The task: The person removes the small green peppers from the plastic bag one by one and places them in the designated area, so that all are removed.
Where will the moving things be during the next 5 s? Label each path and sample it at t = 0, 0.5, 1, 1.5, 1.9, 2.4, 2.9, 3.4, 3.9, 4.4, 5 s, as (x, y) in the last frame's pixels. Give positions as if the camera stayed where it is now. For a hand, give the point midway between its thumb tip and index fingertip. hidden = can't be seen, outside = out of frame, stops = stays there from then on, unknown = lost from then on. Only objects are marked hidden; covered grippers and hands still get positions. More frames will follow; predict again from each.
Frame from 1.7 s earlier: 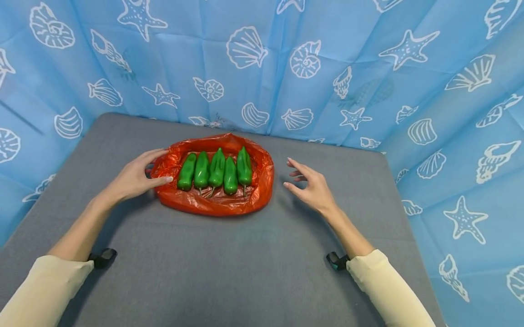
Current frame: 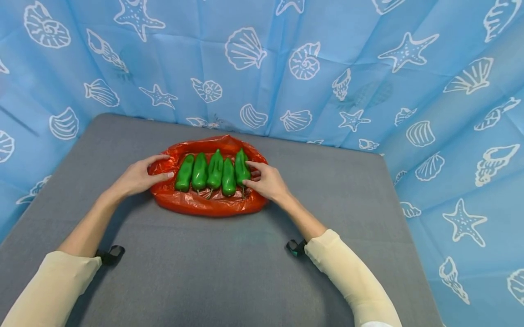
small green pepper: (242, 169) (242, 168) (241, 168) (241, 167) (240, 165) (242, 153) (258, 151) (279, 150) (293, 152) (298, 153) (301, 154)
right hand: (249, 172) (245, 172) (246, 172) (247, 172) (246, 170) (249, 161) (263, 157) (284, 156) (297, 156) (302, 156) (305, 157)

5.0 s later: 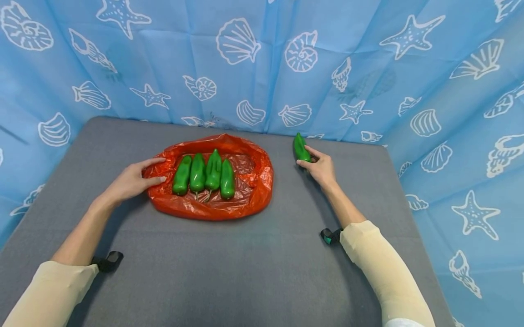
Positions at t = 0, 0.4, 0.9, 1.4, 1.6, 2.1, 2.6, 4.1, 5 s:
right hand: (306, 154) (306, 154) (308, 153) (307, 148) (302, 147) (288, 151) (273, 158) (234, 176) (226, 179)

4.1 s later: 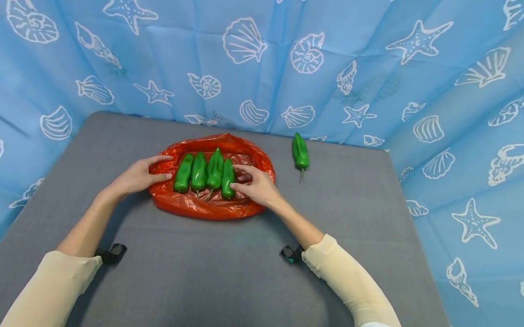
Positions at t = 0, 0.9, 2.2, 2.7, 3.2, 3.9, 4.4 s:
small green pepper: (228, 179) (228, 176) (232, 173) (237, 170) (246, 163) (267, 155) (284, 152)
right hand: (236, 176) (228, 178) (233, 174) (239, 171) (249, 165) (272, 158) (287, 154)

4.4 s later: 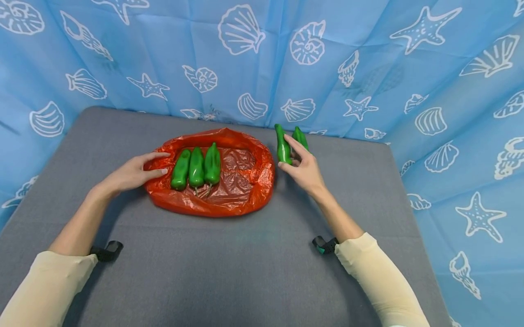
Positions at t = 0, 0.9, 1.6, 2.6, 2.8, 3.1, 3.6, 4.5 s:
small green pepper: (283, 147) (309, 144) (317, 144) stops
right hand: (287, 149) (314, 146) (322, 145) stops

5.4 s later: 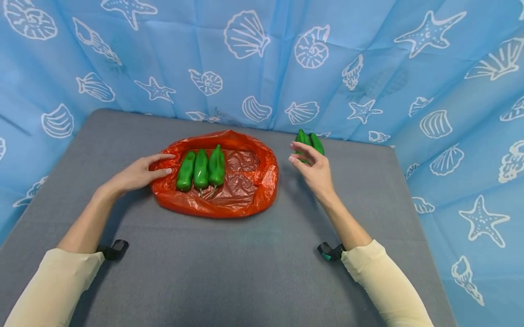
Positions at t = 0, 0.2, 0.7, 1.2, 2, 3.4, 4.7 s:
right hand: (297, 151) (289, 154) (271, 161) (254, 162) (235, 162) (219, 166) (222, 168)

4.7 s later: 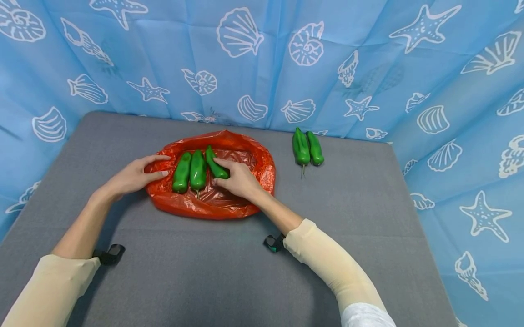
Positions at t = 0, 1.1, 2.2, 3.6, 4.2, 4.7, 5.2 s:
small green pepper: (215, 164) (226, 161) (251, 150) (293, 141) (306, 140) (319, 140) (326, 141)
right hand: (218, 169) (230, 166) (257, 154) (298, 147) (312, 143) (325, 142) (332, 144)

